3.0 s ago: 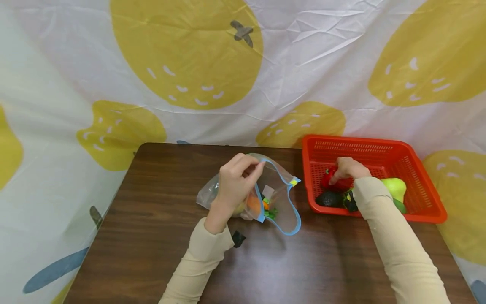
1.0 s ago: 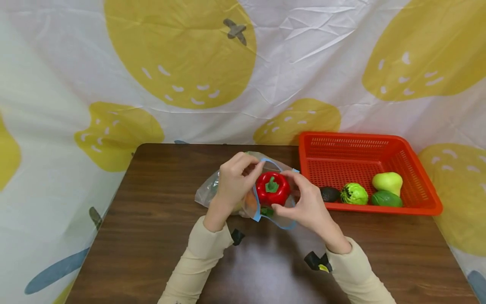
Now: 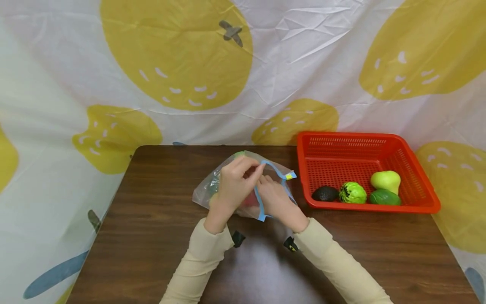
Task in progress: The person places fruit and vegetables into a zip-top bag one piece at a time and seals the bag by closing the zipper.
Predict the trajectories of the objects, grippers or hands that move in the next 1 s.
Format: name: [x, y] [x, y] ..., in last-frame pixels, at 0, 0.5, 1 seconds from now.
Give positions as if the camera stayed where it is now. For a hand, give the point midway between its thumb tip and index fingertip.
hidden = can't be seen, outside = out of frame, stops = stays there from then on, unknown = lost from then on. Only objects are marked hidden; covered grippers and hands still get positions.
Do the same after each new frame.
right hand: [244, 189] [253, 187] [324, 166]

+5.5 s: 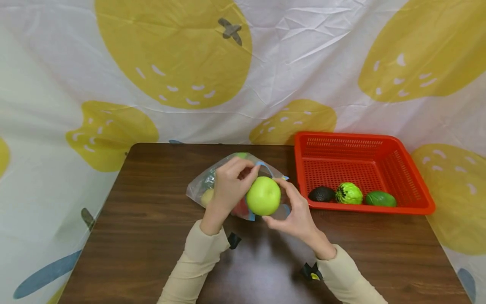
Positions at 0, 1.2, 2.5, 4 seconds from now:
yellow-green pear: [264, 196] [260, 180] [259, 177] hidden
green artichoke: [349, 193] [349, 193] [349, 195] [331, 182]
right hand: [264, 195] [256, 180] [330, 183] [323, 181]

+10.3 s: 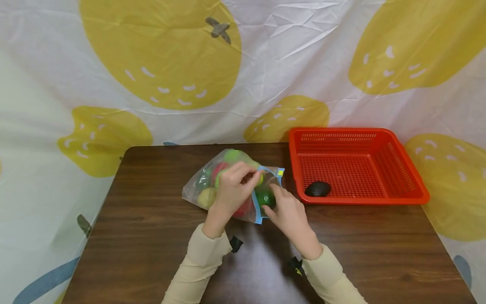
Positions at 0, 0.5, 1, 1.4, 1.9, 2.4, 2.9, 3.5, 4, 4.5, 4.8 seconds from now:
black avocado: [317, 189] [317, 189] [317, 189] [316, 190] [317, 180] [306, 175] [260, 191] [259, 189] [260, 187] stops
right hand: [262, 193] [308, 175] [309, 183] [307, 187] [310, 178] [301, 175] [256, 190] [245, 185] [249, 182] [279, 184] [280, 175]

